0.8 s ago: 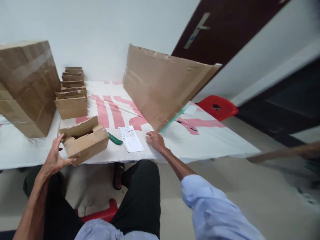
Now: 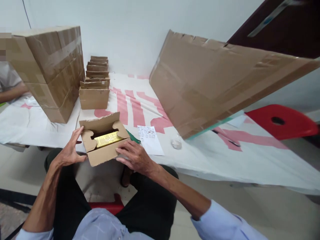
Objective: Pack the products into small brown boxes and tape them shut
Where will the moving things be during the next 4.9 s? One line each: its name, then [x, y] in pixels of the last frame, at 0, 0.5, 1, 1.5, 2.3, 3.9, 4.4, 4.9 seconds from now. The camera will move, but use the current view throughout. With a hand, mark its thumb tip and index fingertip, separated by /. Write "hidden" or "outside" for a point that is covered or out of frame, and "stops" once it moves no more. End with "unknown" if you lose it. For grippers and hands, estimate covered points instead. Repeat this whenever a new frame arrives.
small brown cardboard box: [104, 140] [107, 141] [111, 143] [111, 139] [111, 139] [104, 122] [92, 114] [89, 100]
yellow snack box: [106, 139] [106, 140] [105, 121] [101, 110] [99, 105] [91, 103] hidden hidden
left hand: [87, 156]/[83, 127] [97, 152]/[88, 125] [95, 147]/[87, 122] [92, 116]/[86, 107] [97, 109]/[93, 113] [81, 134]/[79, 133] [96, 119]/[94, 124] [96, 108]/[94, 107]
right hand: [117, 155]/[115, 155] [111, 142]/[107, 135] [115, 120]/[109, 115] [116, 99]/[109, 94] [107, 102]/[104, 104] [117, 112]/[116, 113] [116, 124]/[115, 121] [119, 133]/[116, 130]

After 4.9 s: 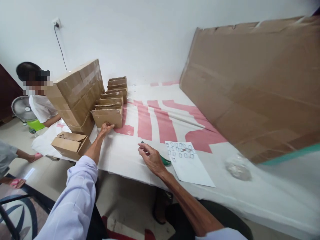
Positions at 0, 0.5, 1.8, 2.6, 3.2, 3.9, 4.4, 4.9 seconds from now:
small brown cardboard box: [70, 145] [70, 145] [116, 152] [116, 155] [115, 152] [116, 153] stops
green utility knife: [165, 161] [165, 161] [165, 161] [165, 161] [165, 161] [153, 144] [129, 143] [127, 140]
left hand: [115, 122]/[114, 121] [79, 148]/[86, 132] [98, 152]/[92, 149] [103, 158]/[100, 145] [106, 158]/[101, 145] [106, 159]/[102, 145] stops
right hand: [139, 149]/[136, 146] [140, 150]/[137, 146] [137, 151]/[135, 146] [139, 151]/[135, 146] [173, 139]/[167, 139] [156, 149]/[154, 147] [128, 144]/[128, 143] [125, 142]/[128, 140]

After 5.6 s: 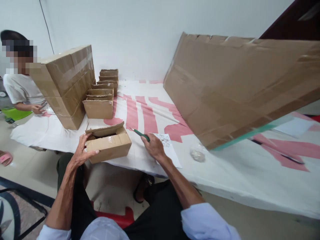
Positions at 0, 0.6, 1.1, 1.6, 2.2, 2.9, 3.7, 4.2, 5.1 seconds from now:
left hand: [98, 151]/[93, 134] [99, 152]/[93, 134] [99, 151]/[93, 134] [99, 150]/[93, 134] [97, 139]/[93, 130] [98, 140]/[93, 129] [98, 141]/[93, 129] [98, 141]/[93, 129] [100, 147]/[94, 132]
right hand: [142, 136]/[142, 138] [111, 138]/[110, 142] [111, 137]/[109, 140] [112, 136]/[111, 141] [108, 139]/[107, 141] [206, 139]/[206, 141] [212, 140]/[211, 141] [201, 145]/[202, 144] [198, 149]/[194, 149]

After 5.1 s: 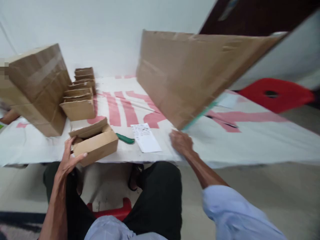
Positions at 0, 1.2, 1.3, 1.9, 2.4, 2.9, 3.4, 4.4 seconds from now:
small brown cardboard box: [94, 143] [101, 148] [101, 146] [103, 144] [104, 144] [103, 143] [97, 142] [96, 136]
small white sticker: hidden [79, 162] [79, 162] [79, 162] [88, 154] [71, 154] [89, 151] [152, 127]
left hand: [84, 153]/[76, 138] [93, 169]/[78, 140] [95, 169]/[80, 141] [98, 166]/[90, 148] [93, 161]/[91, 151] [77, 153]/[76, 155] [86, 150]/[86, 153] [91, 148]/[84, 135]
right hand: [169, 134]/[167, 134] [115, 146]/[114, 146] [118, 145]/[119, 145] [122, 148]/[113, 148] [123, 149]/[114, 147] [115, 153]/[105, 149] [87, 155]/[88, 151] [150, 129]/[149, 132]

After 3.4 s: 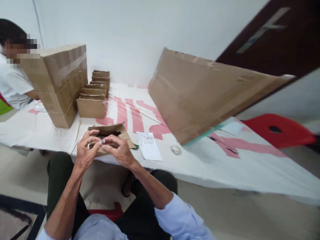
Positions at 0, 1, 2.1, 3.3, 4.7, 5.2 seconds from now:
small brown cardboard box: [110, 137] [106, 133] [108, 135] [108, 144] [106, 139] [106, 139]
light blue snack packet: hidden [109, 135] [109, 135] [105, 145] [104, 108] [101, 110]
small white sticker: [103, 142] [158, 135] [147, 135] hidden hidden hidden
left hand: [100, 142]/[98, 145] [100, 142]/[95, 130] [102, 145]/[95, 130] [98, 159]/[95, 131] [92, 111]/[89, 112] [94, 114]/[90, 115]
right hand: [99, 146]/[99, 143] [155, 136]/[153, 139] [145, 140]/[144, 140] [111, 147]/[109, 142] [116, 111]/[113, 108] [108, 108]/[109, 111]

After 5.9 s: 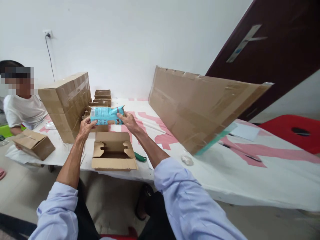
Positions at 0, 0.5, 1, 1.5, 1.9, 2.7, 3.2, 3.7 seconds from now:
small brown cardboard box: [114, 151] [115, 156] [118, 155] [130, 169] [131, 165] [130, 149] [118, 133] [102, 123]
light blue snack packet: [107, 115] [98, 124] [102, 131] [98, 132] [97, 129] [115, 116] [115, 116] hidden
left hand: [99, 121]/[96, 120] [92, 127]/[88, 128] [100, 132]/[97, 127] [104, 142]/[103, 136] [102, 134]/[100, 129] [122, 159]/[128, 146] [99, 137]/[100, 136] [95, 126]/[97, 124]
right hand: [115, 113]/[114, 114] [125, 147]/[125, 146] [129, 147]/[131, 150] [136, 151]/[132, 153] [137, 150]/[132, 151] [139, 145]/[138, 148] [147, 138]/[140, 142] [145, 139]/[140, 143]

